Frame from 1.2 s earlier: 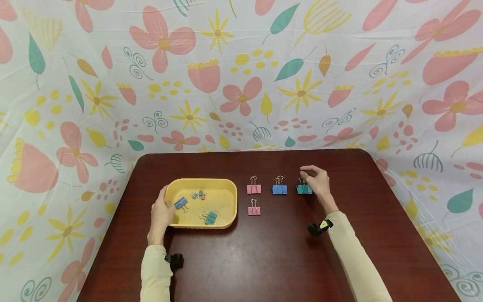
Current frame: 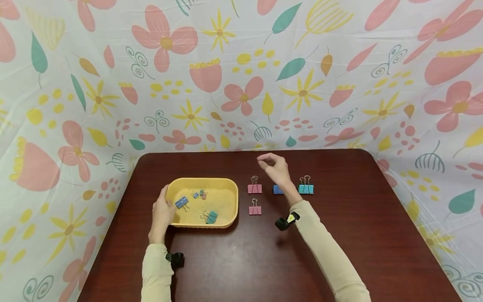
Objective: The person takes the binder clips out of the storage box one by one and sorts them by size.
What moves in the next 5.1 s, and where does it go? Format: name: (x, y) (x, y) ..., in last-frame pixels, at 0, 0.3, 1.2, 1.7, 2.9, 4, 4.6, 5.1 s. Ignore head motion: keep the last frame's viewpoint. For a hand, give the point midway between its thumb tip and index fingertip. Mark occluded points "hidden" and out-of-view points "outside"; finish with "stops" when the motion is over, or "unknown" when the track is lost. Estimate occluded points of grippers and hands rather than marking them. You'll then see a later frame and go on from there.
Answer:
medium teal binder clip: (211, 217) (211, 217) (211, 217) (211, 217) (216, 201) (253, 187) (272, 193) (286, 204)
right hand: (266, 161) (247, 168) (213, 200) (212, 211) (221, 191) (259, 177) (278, 183) (293, 193)

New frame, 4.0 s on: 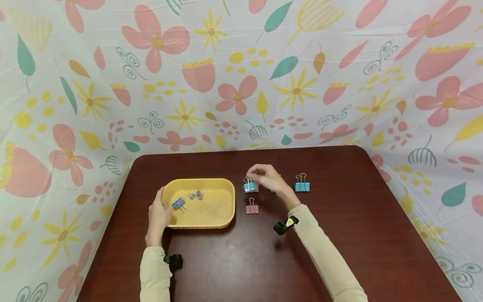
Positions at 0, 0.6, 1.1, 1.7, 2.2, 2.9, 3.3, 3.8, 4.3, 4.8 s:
medium teal binder clip: (249, 186) (268, 192) (283, 202) (294, 205) (302, 207) stops
right hand: (255, 176) (274, 181) (289, 191) (301, 194) (309, 196) (314, 191) (310, 178) (281, 173) (247, 175) (222, 180)

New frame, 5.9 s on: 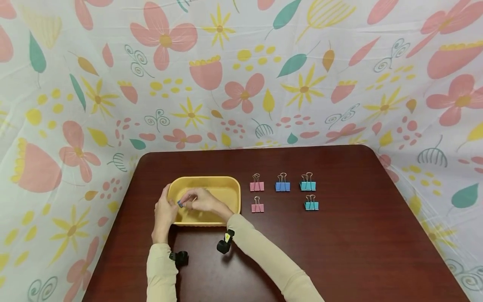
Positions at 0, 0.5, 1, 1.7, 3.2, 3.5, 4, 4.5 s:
medium blue binder clip: (180, 203) (181, 201) (182, 203) (185, 198) (203, 195) (211, 192) (224, 189) (239, 187)
right hand: (191, 204) (191, 207) (191, 202) (196, 203) (211, 185) (217, 181) (229, 177) (243, 176)

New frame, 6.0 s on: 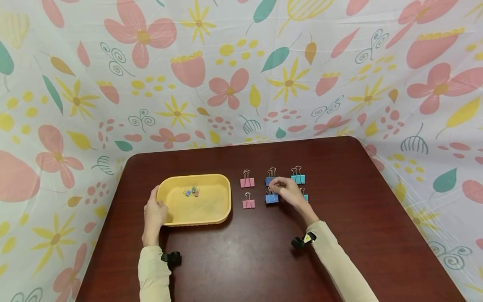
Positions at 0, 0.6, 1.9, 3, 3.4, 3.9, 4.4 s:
right hand: (278, 187) (282, 190) (260, 173) (222, 183) (209, 185) (195, 185) (191, 187)

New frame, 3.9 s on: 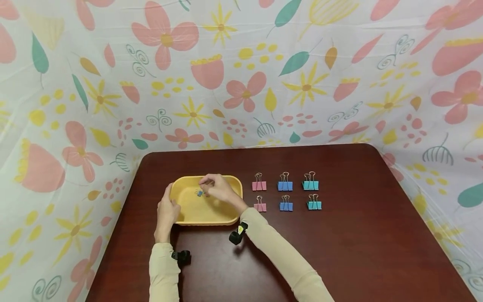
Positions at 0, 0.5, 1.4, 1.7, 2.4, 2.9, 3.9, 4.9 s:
small blue binder clip: (199, 194) (199, 194) (201, 193) (201, 192) (210, 193) (224, 193) (252, 204) (276, 221)
right hand: (208, 185) (204, 187) (204, 195) (204, 191) (217, 188) (229, 189) (258, 199) (283, 216)

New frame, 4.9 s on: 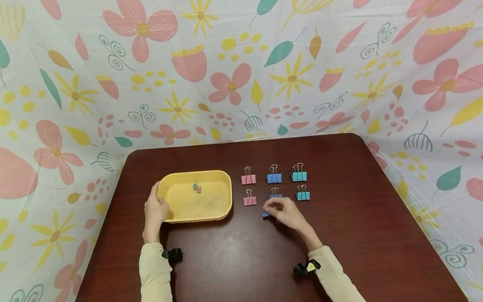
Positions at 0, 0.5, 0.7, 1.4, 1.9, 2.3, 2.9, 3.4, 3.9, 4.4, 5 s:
small blue binder clip: (266, 214) (273, 218) stops
right hand: (272, 209) (280, 214) (281, 214) (283, 214) (279, 203) (257, 190) (222, 181) (207, 183) (202, 184) (202, 192) (207, 193)

